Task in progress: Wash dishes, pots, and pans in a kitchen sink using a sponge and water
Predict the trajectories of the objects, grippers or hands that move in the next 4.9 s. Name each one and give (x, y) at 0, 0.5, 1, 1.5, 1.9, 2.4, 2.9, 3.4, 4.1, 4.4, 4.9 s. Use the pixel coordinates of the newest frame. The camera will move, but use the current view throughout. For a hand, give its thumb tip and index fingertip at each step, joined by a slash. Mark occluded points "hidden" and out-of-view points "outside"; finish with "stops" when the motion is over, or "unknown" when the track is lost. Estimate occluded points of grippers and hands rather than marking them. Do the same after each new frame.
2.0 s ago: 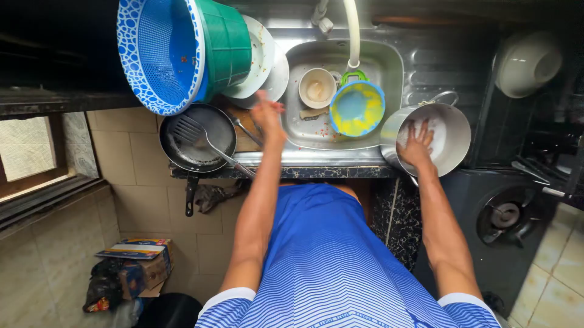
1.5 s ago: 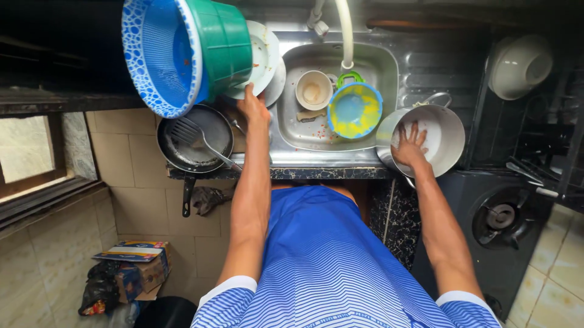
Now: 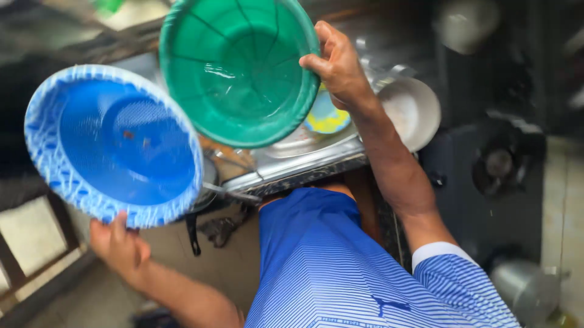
blue plastic colander: (115, 146) (275, 140) (292, 124) (296, 117) (310, 125) (316, 145) (303, 145) (303, 131) (303, 136) (292, 136) (281, 135)
green plastic basin: (239, 69) (409, 32) (397, 39) (396, 52) stops
white soapy sponge: (400, 114) (400, 114) (400, 114) (384, 112) (341, 135) (291, 135) (282, 132) (274, 130) (281, 112) (258, 159) (296, 133)
left hand: (121, 211)/(117, 218) (238, 168)/(233, 165) (259, 149)/(255, 151) (263, 144)/(261, 137) (279, 135)/(273, 135) (279, 149)/(275, 149) (265, 147)/(264, 145) (268, 136)/(266, 147) (250, 136)/(263, 155) (255, 126)/(248, 139) (248, 128)/(241, 136)
right hand: (301, 61)/(309, 49) (443, 45)/(453, 35) (430, 43)/(437, 48) (366, 126)/(370, 111) (335, 116)/(335, 122) (295, 135)/(295, 130) (288, 137)/(285, 133) (266, 141)/(271, 148) (275, 109)/(286, 110) (253, 154)/(260, 164) (297, 136)/(296, 133)

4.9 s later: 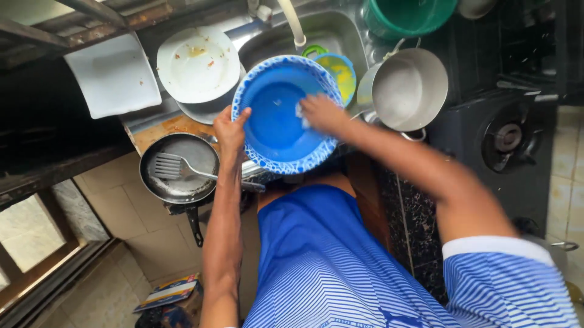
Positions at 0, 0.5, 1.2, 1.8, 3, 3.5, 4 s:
blue plastic colander: (287, 114) (306, 145) (289, 102) (330, 107) (311, 97) (339, 85) (349, 89)
white soapy sponge: (303, 112) (256, 129) (321, 113) (292, 140) (401, 95) (354, 111) (308, 99)
left hand: (252, 108)/(246, 117) (282, 137)/(274, 127) (274, 129)/(263, 142) (296, 111)/(291, 124) (266, 98)/(262, 115) (315, 100)/(311, 105) (307, 116)/(301, 117)
right hand: (303, 116)/(302, 113) (253, 139)/(248, 121) (324, 122)/(324, 110) (281, 155)/(286, 122) (364, 102)/(369, 88) (366, 96)/(354, 98) (297, 104)/(302, 91)

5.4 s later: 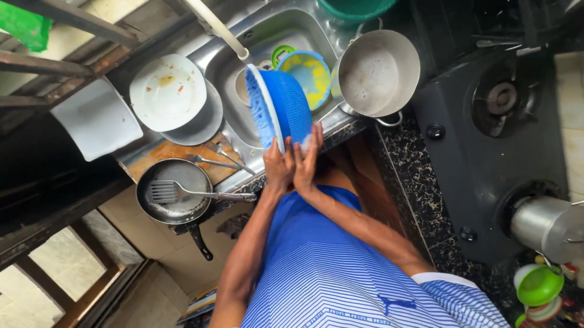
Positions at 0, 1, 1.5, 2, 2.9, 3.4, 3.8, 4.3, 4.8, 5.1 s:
blue plastic colander: (278, 108) (257, 120) (276, 79) stops
white soapy sponge: (308, 141) (280, 65) (326, 108) (377, 75) (260, 134) (229, 137) (222, 100) (244, 93) (231, 132) (220, 130)
round white deep plate: (168, 92) (168, 92) (168, 92) (170, 101) (267, 109) (269, 133) (256, 124) (236, 119) (242, 108) (250, 109)
left hand: (291, 140)/(286, 148) (228, 131)/(234, 133) (266, 114)/(269, 116) (175, 115)/(159, 128) (245, 128)/(251, 120) (260, 145)/(252, 134) (252, 135)/(244, 133) (228, 130)/(220, 127) (230, 131)/(237, 122) (227, 139)/(240, 125)
right hand: (296, 143)/(315, 125) (279, 71)/(276, 63) (334, 101)/(330, 92) (354, 98)/(352, 79) (265, 134)/(261, 131) (228, 135)/(226, 129) (215, 96)/(218, 91) (240, 93)/(238, 83) (219, 133)/(229, 135) (218, 141)/(213, 124)

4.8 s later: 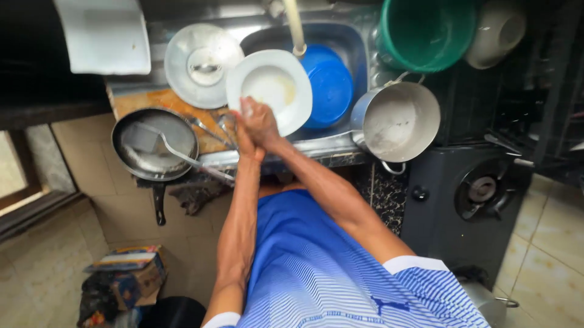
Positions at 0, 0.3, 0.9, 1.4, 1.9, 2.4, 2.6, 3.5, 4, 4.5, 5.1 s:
white soapy sponge: (247, 109) (237, 102) (271, 89) (274, 127) (240, 128) (304, 107) (326, 85) (226, 100) (269, 121) (292, 105) (277, 97)
round white deep plate: (270, 92) (276, 97) (257, 99) (262, 106) (262, 99) (271, 104) (279, 92) (270, 102) (251, 93) (258, 104) (265, 112)
left hand: (244, 107)/(254, 101) (236, 113)/(255, 105) (226, 101)/(236, 89) (223, 99)/(241, 92) (219, 91)/(244, 88) (246, 80)/(243, 89) (240, 80)/(250, 81) (236, 100)/(238, 109) (244, 113)/(232, 110) (223, 68)/(246, 86) (229, 99)/(245, 112)
right hand: (236, 105)/(243, 110) (230, 112)/(232, 93) (267, 98)/(265, 73) (267, 132)/(271, 126) (230, 148)/(227, 116) (290, 101)/(294, 103) (319, 77)/(320, 85) (222, 114)/(210, 102) (281, 102)/(273, 102) (293, 98)/(295, 90) (275, 97)/(281, 83)

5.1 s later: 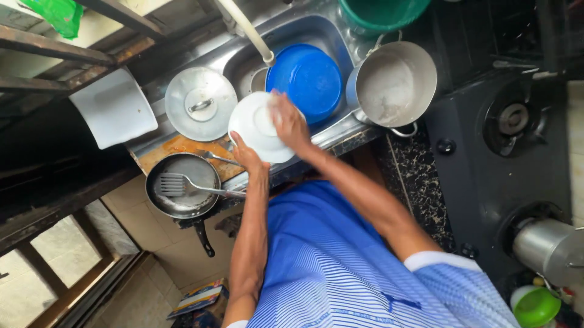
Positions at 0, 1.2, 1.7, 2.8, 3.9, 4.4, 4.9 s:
white soapy sponge: (274, 109) (381, 79) (341, 115) (279, 118) (233, 117) (237, 122) (245, 136)
round white deep plate: (265, 127) (263, 78) stops
metal pot lid: (201, 104) (203, 103) (215, 99) (252, 114) (267, 114) (263, 127) (247, 116)
left hand: (232, 127)/(250, 133) (242, 127)/(218, 98) (187, 110)/(192, 114) (223, 115)/(228, 117) (240, 122)/(241, 117) (231, 128)/(247, 118) (223, 125)/(234, 116)
right hand: (272, 111)/(272, 96) (376, 86)/(375, 71) (355, 88)/(340, 96) (290, 132)/(276, 128) (245, 126)/(231, 113) (236, 127)/(241, 119) (253, 150)/(242, 134)

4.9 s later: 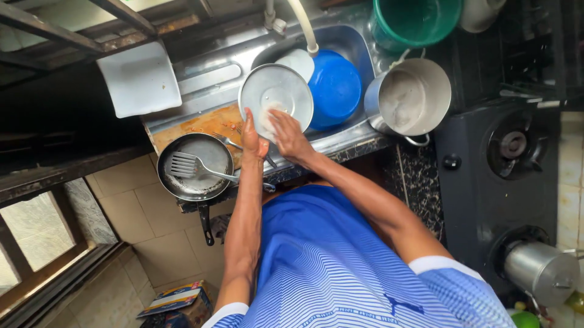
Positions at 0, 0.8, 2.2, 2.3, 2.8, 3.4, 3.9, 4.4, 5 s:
white soapy sponge: (269, 121) (320, 103) (319, 106) (318, 107) (333, 101) (310, 116) (316, 110) (286, 80) (287, 83)
metal pot lid: (276, 102) (294, 82) (343, 94) (343, 91) (311, 117) (283, 118) (285, 107) (298, 118) (280, 109)
left hand: (246, 109)/(258, 103) (267, 87)/(266, 86) (320, 121)/(315, 116) (320, 122)/(314, 120) (313, 113)/(302, 123) (268, 98)/(258, 107) (259, 99)/(260, 96) (272, 111)/(280, 114) (256, 115)/(252, 108)
right hand: (275, 136)/(267, 119) (304, 104)/(314, 107) (310, 119)/(312, 102) (313, 122)/(311, 100) (338, 80)/(330, 83) (315, 95)/(306, 106) (316, 102)/(324, 104) (278, 74)/(280, 70) (280, 80)/(282, 78)

